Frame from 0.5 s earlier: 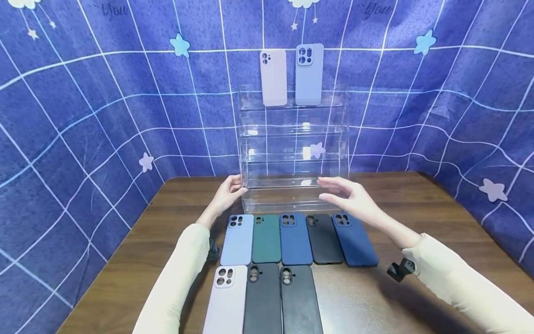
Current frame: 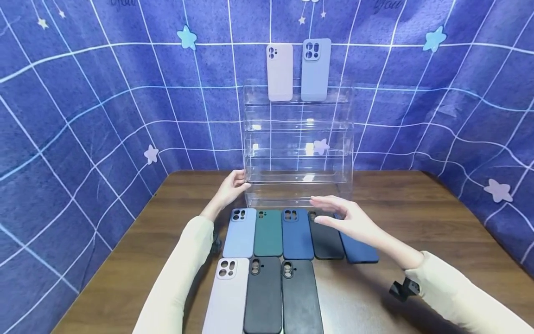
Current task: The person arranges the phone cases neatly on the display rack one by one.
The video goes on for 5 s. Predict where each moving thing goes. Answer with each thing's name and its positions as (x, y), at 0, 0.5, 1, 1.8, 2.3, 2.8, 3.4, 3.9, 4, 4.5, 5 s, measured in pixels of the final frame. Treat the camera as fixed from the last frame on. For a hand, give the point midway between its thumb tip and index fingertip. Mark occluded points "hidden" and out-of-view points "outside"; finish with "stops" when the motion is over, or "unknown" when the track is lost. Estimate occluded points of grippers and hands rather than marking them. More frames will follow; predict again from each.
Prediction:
black phone case: (301, 297) (301, 297) (301, 297) (303, 301) (303, 301) (304, 299) (306, 280) (309, 253) (310, 247) (316, 186) (327, 130)
right hand: (308, 209) (297, 238) (293, 263) (302, 271) (304, 277) (307, 276) (304, 246) (310, 221) (311, 214) (326, 154) (337, 102)

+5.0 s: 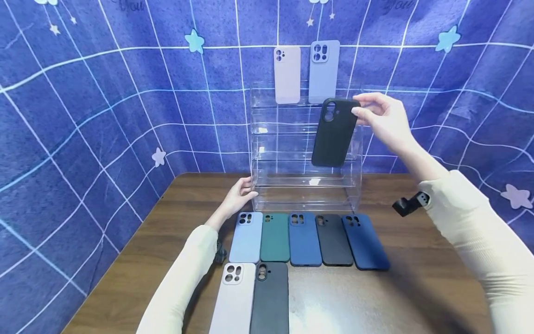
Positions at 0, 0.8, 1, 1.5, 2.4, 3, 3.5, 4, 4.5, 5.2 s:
black phone case: (335, 133) (336, 95) (334, 95) (331, 101) stops
right hand: (346, 105) (346, 69) (344, 71) (339, 77) (347, 91) (343, 110) (330, 136) (317, 164) (303, 196) (279, 239)

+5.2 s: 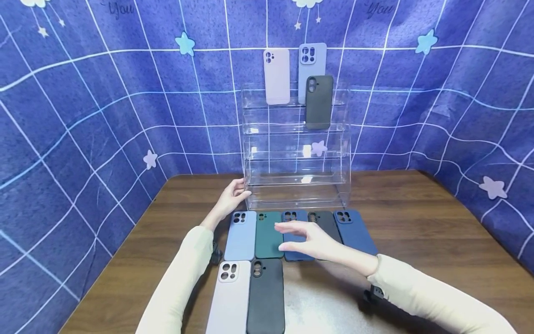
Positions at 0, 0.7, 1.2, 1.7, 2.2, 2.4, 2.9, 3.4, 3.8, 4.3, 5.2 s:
black phone case: (266, 297) (266, 297) (268, 301) (270, 302) (270, 302) (271, 300) (276, 287) (279, 271) (284, 248) (292, 198) (292, 125)
right hand: (272, 235) (265, 268) (269, 267) (271, 278) (276, 283) (278, 282) (279, 258) (278, 236) (283, 216) (296, 168) (302, 98)

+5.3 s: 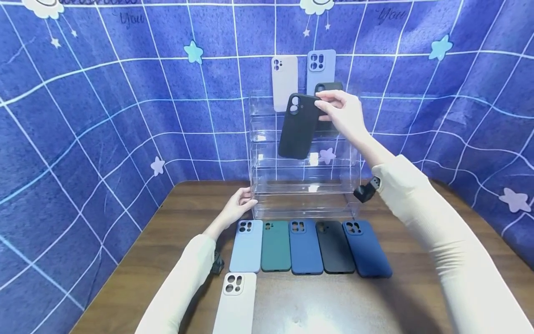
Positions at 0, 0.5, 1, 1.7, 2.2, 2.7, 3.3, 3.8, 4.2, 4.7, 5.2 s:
black phone case: (299, 126) (295, 102) (291, 106) (289, 111) stops
left hand: (249, 194) (249, 194) (248, 195) (248, 195) (249, 194) (248, 194) (249, 194) (249, 194) (248, 197) (240, 210) (232, 243)
right hand: (310, 99) (308, 78) (301, 82) (303, 94) (319, 110) (334, 128) (350, 154) (351, 174) (351, 179) (349, 183) (349, 183)

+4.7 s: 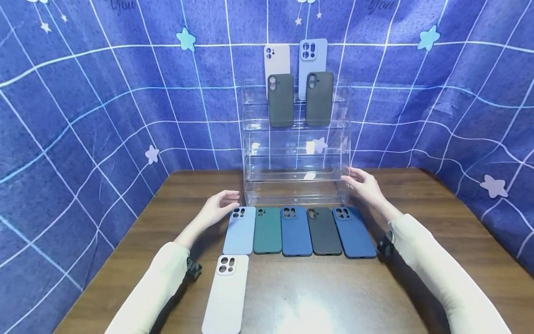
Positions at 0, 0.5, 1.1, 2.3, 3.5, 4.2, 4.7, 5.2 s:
pale lilac phone case with large camera cutout: (226, 293) (226, 293) (226, 291) (228, 272) (266, 217) (286, 176) (292, 144) (301, 123)
left hand: (233, 198) (225, 229) (216, 257) (222, 237) (254, 186) (272, 146) (274, 116) (282, 97)

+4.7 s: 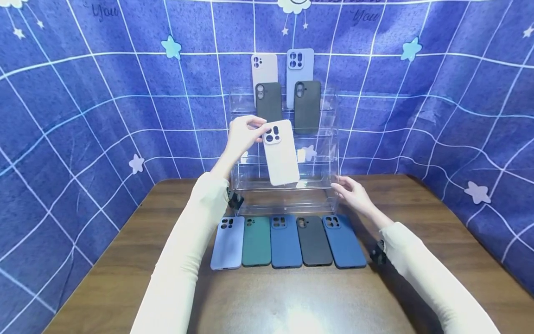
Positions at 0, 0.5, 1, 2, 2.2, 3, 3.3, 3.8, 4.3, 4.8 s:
pale lilac phone case with large camera cutout: (280, 152) (289, 131) (296, 121) (303, 134) stops
left hand: (262, 124) (270, 105) (279, 101) (285, 114) (281, 115) (257, 136) (249, 147) (227, 170) (218, 194) (218, 213)

